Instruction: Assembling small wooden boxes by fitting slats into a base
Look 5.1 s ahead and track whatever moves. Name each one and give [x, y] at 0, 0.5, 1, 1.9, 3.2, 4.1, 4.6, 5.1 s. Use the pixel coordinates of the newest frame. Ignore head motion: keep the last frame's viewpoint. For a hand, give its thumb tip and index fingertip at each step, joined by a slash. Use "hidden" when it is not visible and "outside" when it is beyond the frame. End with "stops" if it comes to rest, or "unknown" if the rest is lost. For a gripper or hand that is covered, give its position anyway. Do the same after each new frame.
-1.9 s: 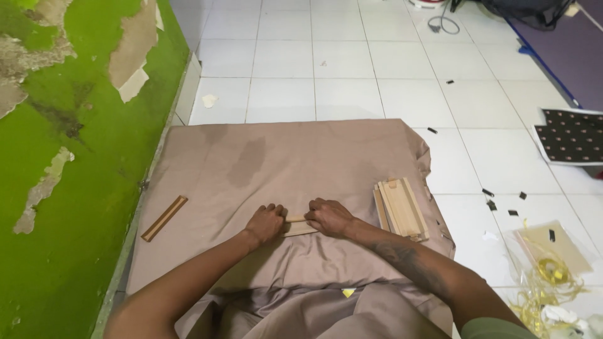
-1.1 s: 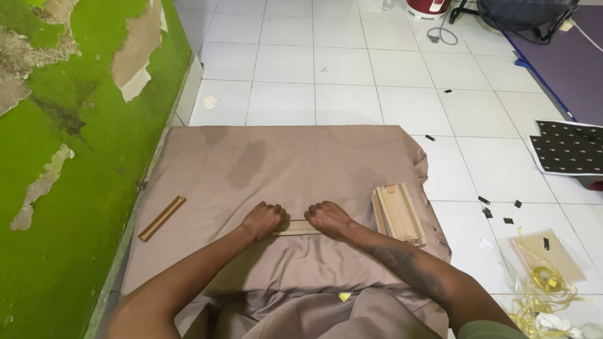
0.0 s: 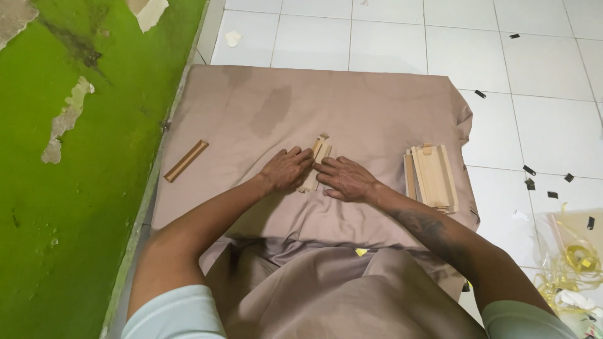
tan foldable box blank: [316, 165] [324, 168] [324, 169] [325, 167] [325, 177] stops
left hand: [305, 174]/[312, 163] [308, 187]/[319, 177] [317, 193]/[319, 173] [316, 192]/[319, 150] [322, 170]/[320, 162] [321, 171]/[321, 152] [318, 165]/[315, 162] [316, 167]/[319, 158]
right hand: [324, 194]/[318, 180] [326, 196]/[330, 181] [329, 194]/[334, 181] [325, 192]/[332, 153] [331, 212]/[325, 169] [331, 203]/[328, 196] [332, 199]/[334, 198] [327, 198]/[328, 194]

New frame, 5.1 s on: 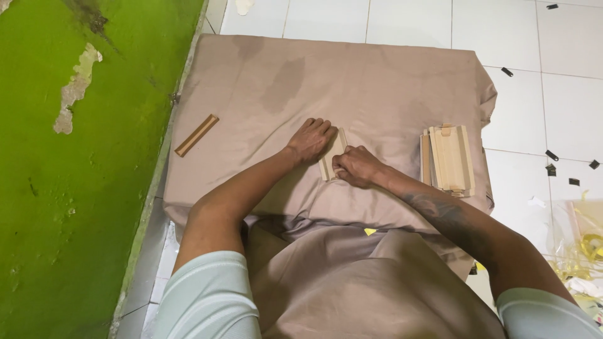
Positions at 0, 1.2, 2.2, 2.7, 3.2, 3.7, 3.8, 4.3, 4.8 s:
left hand: [328, 144]/[332, 135] [325, 147]/[328, 132] [310, 171]/[308, 158] [314, 156]/[311, 157] [318, 159]/[315, 154] [317, 151]/[314, 149] [317, 151]/[312, 139] [322, 158]/[318, 151] [324, 153]/[319, 152]
right hand: [338, 176]/[340, 172] [341, 172]/[341, 165] [363, 166]/[361, 162] [356, 153]/[354, 153] [356, 167]/[353, 159] [355, 156]/[360, 155] [355, 156]/[363, 140] [354, 162]/[356, 154] [346, 157]/[351, 156]

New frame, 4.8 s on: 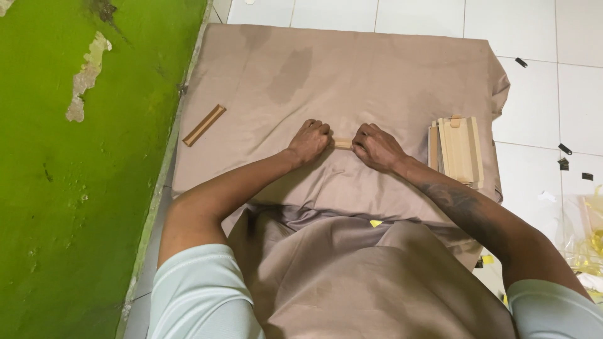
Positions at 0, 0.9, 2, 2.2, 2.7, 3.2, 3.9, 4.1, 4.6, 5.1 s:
left hand: [329, 145]/[324, 144] [332, 154]/[338, 145] [332, 153]/[336, 150] [332, 154]/[334, 153] [333, 150]/[341, 144] [335, 153]/[341, 147] [335, 155]/[336, 143] [337, 159]/[342, 143] [338, 154]/[337, 146] [338, 157]/[334, 154]
right hand: [352, 149]/[357, 148] [355, 160]/[357, 143] [364, 152]/[361, 151] [363, 153]/[360, 150] [356, 150]/[360, 139] [352, 151]/[354, 146] [359, 145]/[355, 136] [356, 147]/[354, 145] [352, 150]/[349, 143] [349, 150]/[348, 149]

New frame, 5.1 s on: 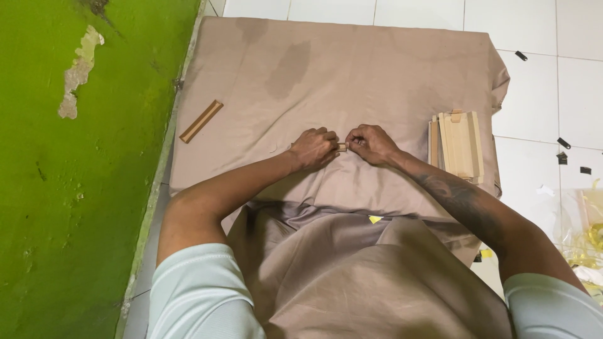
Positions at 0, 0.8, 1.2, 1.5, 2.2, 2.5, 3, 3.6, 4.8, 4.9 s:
tan foldable box blank: [339, 147] [339, 146] [339, 147] [339, 142] [324, 150] [321, 147] [246, 110] [246, 115] stops
tan foldable box blank: [461, 145] [461, 145] [461, 145] [461, 145] [461, 145] [461, 145] [468, 144] [462, 138] [348, 149] [349, 149]
left hand: [337, 152]/[333, 149] [332, 152]/[335, 138] [333, 156]/[337, 141] [333, 152]/[333, 141] [312, 153]/[310, 148] [302, 151]/[299, 147] [248, 125]/[238, 113] [279, 142]/[281, 120] [321, 160]/[315, 153] [320, 159]/[313, 154]
right hand: [348, 145]/[347, 144] [352, 146]/[347, 133] [341, 145]/[346, 134] [337, 150]/[338, 142] [335, 157]/[332, 145] [347, 151]/[346, 145] [466, 125]/[478, 132] [453, 153]/[462, 161] [368, 168]/[373, 159] [370, 167]/[375, 160]

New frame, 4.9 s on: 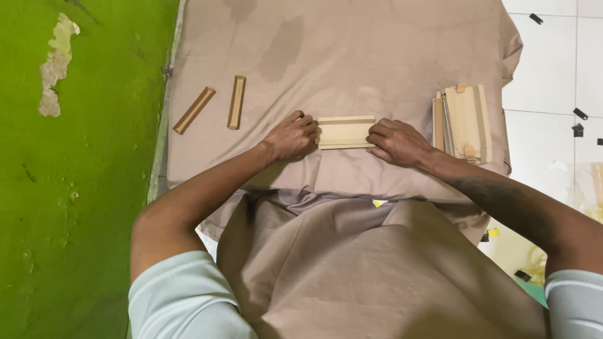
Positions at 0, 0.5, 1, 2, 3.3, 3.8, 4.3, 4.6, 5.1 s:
left hand: [316, 145]/[308, 140] [317, 145]/[314, 141] [320, 141]/[312, 139] [323, 141]/[319, 139] [318, 140]/[312, 121] [325, 140]/[320, 131] [324, 138]/[323, 137] [326, 134]/[324, 135] [331, 137]/[329, 135]
right hand: [368, 151]/[373, 143] [376, 148]/[376, 142] [374, 141]/[378, 142] [368, 137]/[370, 136] [366, 139]/[368, 127] [364, 142]/[367, 130] [364, 135]/[364, 136] [361, 131]/[361, 129] [364, 135]/[364, 136]

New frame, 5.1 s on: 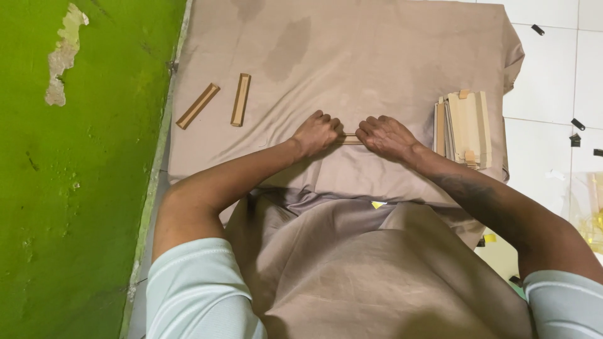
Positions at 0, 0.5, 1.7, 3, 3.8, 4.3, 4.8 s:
left hand: [334, 137]/[333, 135] [322, 137]/[324, 132] [329, 143]/[326, 139] [327, 149]/[353, 131] [343, 166]/[336, 141] [342, 162]/[338, 132] [341, 162]/[339, 121]
right hand: [368, 136]/[368, 137] [373, 135]/[373, 135] [371, 143]/[372, 143] [352, 158]/[339, 152] [356, 162]/[359, 149] [355, 163]/[352, 102] [355, 163]/[349, 113]

